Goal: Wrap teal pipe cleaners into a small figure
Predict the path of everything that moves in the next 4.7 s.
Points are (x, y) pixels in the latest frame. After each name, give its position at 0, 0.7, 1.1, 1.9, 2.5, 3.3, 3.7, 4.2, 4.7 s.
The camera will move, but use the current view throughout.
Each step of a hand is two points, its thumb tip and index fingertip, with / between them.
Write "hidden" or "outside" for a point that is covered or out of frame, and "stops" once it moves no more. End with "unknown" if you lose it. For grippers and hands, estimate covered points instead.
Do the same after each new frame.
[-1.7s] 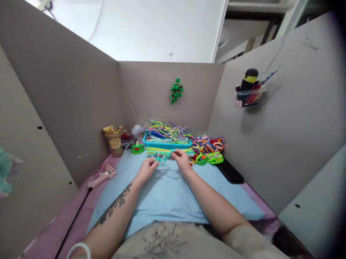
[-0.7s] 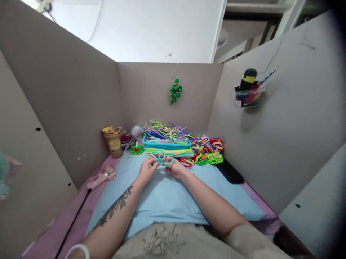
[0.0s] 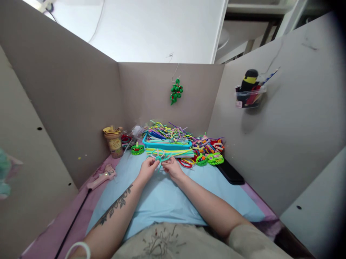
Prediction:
teal pipe cleaner figure: (159, 159) (147, 154) (156, 157) (159, 159) (160, 160) (158, 159) (159, 160) (160, 161) (162, 158)
left hand: (159, 161)/(156, 166) (150, 154)/(149, 160) (157, 159)/(154, 165) (160, 162)/(157, 168) (160, 163)/(158, 168) (158, 161)/(157, 165) (160, 161)/(156, 167) (161, 163)/(158, 167) (157, 159)/(156, 158)
right hand: (161, 163)/(166, 159) (155, 174)/(155, 171) (163, 161)/(159, 160) (163, 160)/(165, 159) (163, 161)/(162, 162) (162, 167)/(158, 164) (165, 160)/(166, 162) (163, 161)/(165, 160) (166, 157)/(167, 161)

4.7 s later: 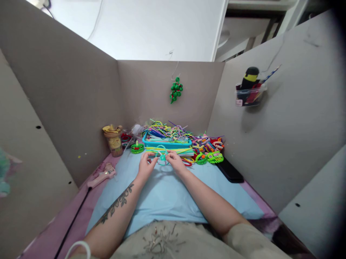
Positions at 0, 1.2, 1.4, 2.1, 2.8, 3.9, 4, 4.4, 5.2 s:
teal pipe cleaner figure: (162, 157) (160, 158) (159, 158) (162, 160) (160, 160) (161, 160) (161, 160) (160, 159) (150, 152)
left hand: (157, 158)/(156, 156) (162, 162)/(160, 166) (161, 161)/(160, 165) (164, 163)/(163, 167) (160, 163)/(157, 166) (162, 163)/(160, 165) (162, 163)/(160, 164) (160, 162)/(159, 164) (152, 154)/(152, 157)
right hand: (166, 155)/(167, 160) (163, 157)/(164, 161) (166, 155)/(166, 158) (176, 152)/(172, 151) (171, 152)/(172, 151) (166, 159)/(169, 160) (166, 160)/(169, 160) (162, 165)/(165, 159) (158, 174)/(160, 174)

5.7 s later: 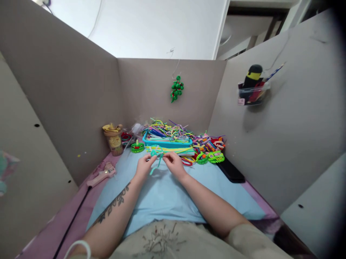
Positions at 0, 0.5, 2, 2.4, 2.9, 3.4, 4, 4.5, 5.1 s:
teal pipe cleaner figure: (154, 154) (159, 156) (158, 157) (155, 155) (157, 158) (158, 158) (160, 160) (162, 157) (158, 156)
left hand: (156, 156)/(155, 161) (159, 159)/(159, 163) (159, 159)/(159, 163) (156, 156)/(157, 162) (158, 160)/(154, 165) (158, 160)/(158, 165) (161, 163)/(160, 167) (160, 161)/(159, 163) (159, 159)/(155, 165)
right hand: (164, 158)/(163, 158) (164, 158)/(162, 160) (164, 159)/(162, 159) (161, 164)/(156, 164) (161, 162)/(160, 162) (161, 161)/(161, 162) (163, 159)/(165, 161) (165, 155)/(166, 159) (164, 158)/(164, 156)

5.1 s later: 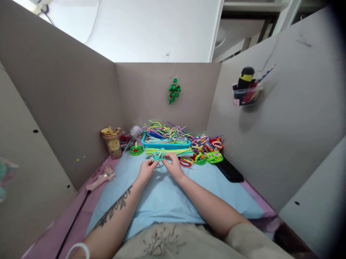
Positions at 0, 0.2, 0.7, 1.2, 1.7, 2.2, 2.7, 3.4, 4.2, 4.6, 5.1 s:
teal pipe cleaner figure: (157, 158) (159, 159) (159, 160) (160, 161) (159, 161) (159, 161) (156, 158) (149, 154) (157, 157) (159, 159) (159, 159)
left hand: (158, 161)/(155, 167) (160, 163)/(156, 168) (161, 163)/(155, 169) (162, 165)/(158, 170) (160, 164)/(155, 169) (159, 164)/(156, 168) (158, 161)/(152, 167) (152, 156)/(151, 160) (158, 159)/(157, 164) (160, 162)/(158, 167) (160, 162)/(158, 168)
right hand: (163, 160)/(164, 158) (162, 160)/(164, 162) (168, 156)/(167, 155) (173, 154)/(171, 153) (165, 159)/(165, 159) (162, 166)/(162, 161) (161, 164)/(164, 160) (157, 177)/(160, 176) (163, 160)/(160, 161) (162, 161)/(162, 163) (163, 160)/(162, 159)

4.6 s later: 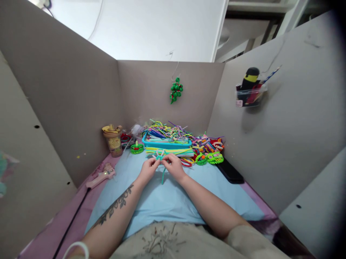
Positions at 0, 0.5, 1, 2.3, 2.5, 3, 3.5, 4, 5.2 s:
right hand: (163, 160)/(162, 162) (164, 159)/(163, 158) (163, 161)/(164, 163) (164, 159)/(165, 160) (164, 160)/(164, 160) (164, 160)/(166, 163) (167, 155)/(168, 159) (163, 158)/(162, 159) (163, 158)/(162, 161)

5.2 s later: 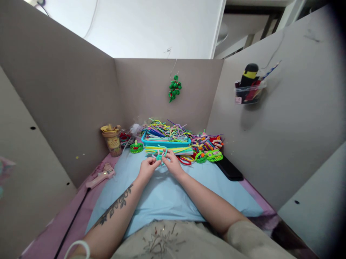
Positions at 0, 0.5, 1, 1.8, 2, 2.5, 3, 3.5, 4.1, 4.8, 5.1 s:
teal pipe cleaner figure: (159, 158) (159, 157) (159, 158) (156, 157) (157, 157) (160, 159) (160, 159) (160, 158) (152, 154) (158, 156) (158, 157)
left hand: (161, 161)/(155, 166) (161, 161)/(156, 166) (161, 161)/(156, 166) (159, 159)/(154, 165) (160, 160)/(153, 166) (161, 162)/(155, 167) (161, 162)/(155, 168) (161, 161)/(154, 167) (154, 156)/(150, 163) (160, 160)/(154, 166) (160, 160)/(153, 166)
right hand: (162, 157)/(162, 160) (162, 156)/(161, 159) (162, 157)/(163, 160) (171, 153)/(170, 153) (168, 154)/(168, 153) (168, 157)/(168, 157) (166, 159)/(167, 159) (164, 160)/(165, 156) (157, 175)/(158, 173) (165, 157)/(165, 159) (163, 158)/(163, 160)

